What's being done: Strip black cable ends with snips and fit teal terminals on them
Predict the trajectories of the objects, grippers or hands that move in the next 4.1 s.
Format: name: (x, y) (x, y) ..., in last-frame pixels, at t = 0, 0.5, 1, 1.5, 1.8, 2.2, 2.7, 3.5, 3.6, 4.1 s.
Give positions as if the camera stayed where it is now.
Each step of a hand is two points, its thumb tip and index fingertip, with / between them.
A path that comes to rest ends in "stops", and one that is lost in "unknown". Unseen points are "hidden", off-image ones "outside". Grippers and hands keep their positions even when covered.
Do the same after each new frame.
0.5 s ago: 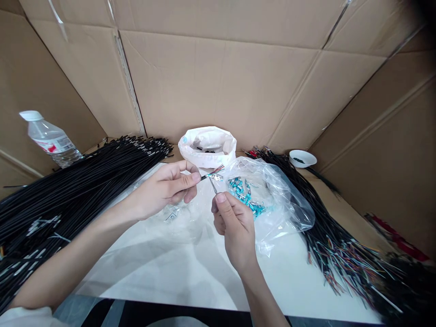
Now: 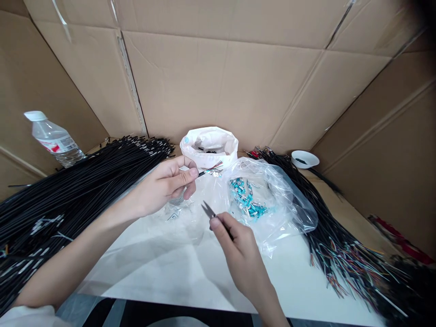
black thread snips: (214, 217) (216, 241) (221, 250) stops
black cable with exposed wires: (202, 174) (201, 175) (208, 189) (209, 194) (208, 203) (208, 211) (211, 190) (201, 182) (200, 181) (199, 177)
teal and silver foil scrap: (214, 174) (214, 174) (221, 189) (220, 187) (219, 197) (213, 197) (224, 171) (221, 158) (231, 162) (261, 175)
left hand: (206, 170)/(194, 179) (205, 173)/(194, 179) (213, 182)/(201, 190) (215, 190)/(201, 199) (214, 199)/(201, 207) (216, 209)/(207, 213) (210, 197)/(204, 202) (194, 177)/(188, 204) (192, 178)/(187, 202) (192, 176)/(189, 198)
right hand: (211, 217)/(213, 237) (217, 241)/(217, 232) (220, 194)/(218, 192) (227, 192)/(217, 191) (217, 195)/(216, 202) (204, 202)/(211, 211) (213, 180)/(226, 181) (222, 160)/(225, 164) (231, 163)/(233, 167) (260, 176)/(254, 179)

